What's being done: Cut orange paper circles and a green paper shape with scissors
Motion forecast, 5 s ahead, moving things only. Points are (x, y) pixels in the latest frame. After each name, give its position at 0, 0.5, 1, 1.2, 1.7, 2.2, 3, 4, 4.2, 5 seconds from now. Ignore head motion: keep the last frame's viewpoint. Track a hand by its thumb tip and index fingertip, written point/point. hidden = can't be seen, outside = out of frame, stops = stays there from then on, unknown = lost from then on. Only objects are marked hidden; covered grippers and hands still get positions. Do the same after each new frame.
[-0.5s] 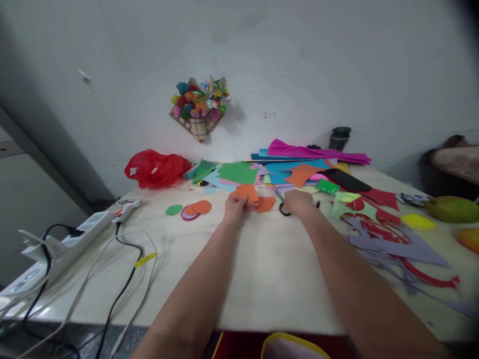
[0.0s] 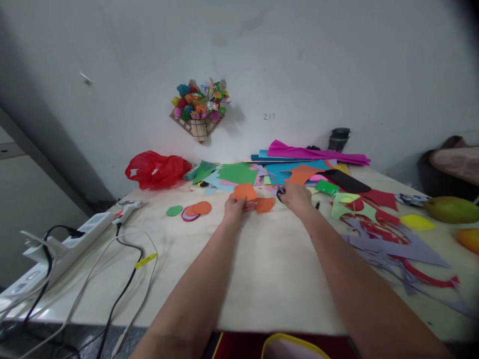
black-handled scissors: (280, 192) (265, 193) (265, 190) (266, 190) (257, 203) stops
left hand: (250, 194)/(247, 194) (250, 193)/(247, 194) (257, 198)/(252, 203) (258, 198)/(253, 203) (243, 192)/(243, 195) (243, 193)/(243, 194) (243, 193)/(244, 193) (245, 192)/(245, 193) (246, 192)/(245, 193) (243, 191)/(242, 191)
right hand: (282, 195)/(280, 193) (252, 192)/(257, 196) (258, 194)/(260, 186) (259, 193)/(261, 186) (244, 200)/(251, 203) (246, 196)/(249, 204) (244, 201)/(250, 205) stops

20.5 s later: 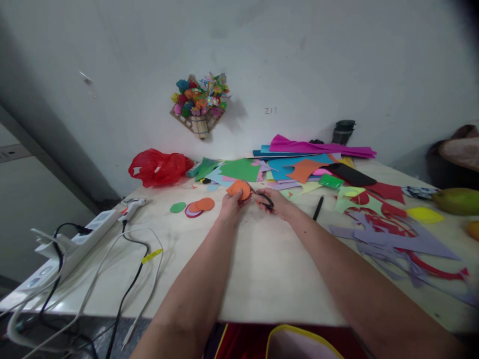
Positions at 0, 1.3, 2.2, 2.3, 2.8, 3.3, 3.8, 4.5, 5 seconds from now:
black-handled scissors: (262, 197) (274, 185) (264, 195) (262, 196) (263, 198) stops
orange paper with circle template: (239, 189) (250, 195) (241, 188) stops
left hand: (245, 187)/(243, 187) (257, 195)/(256, 193) (248, 186)/(245, 188) stops
right hand: (252, 195)/(256, 197) (259, 188)/(268, 185) (251, 195)/(258, 196) (250, 197)/(257, 198) (250, 200)/(256, 203) stops

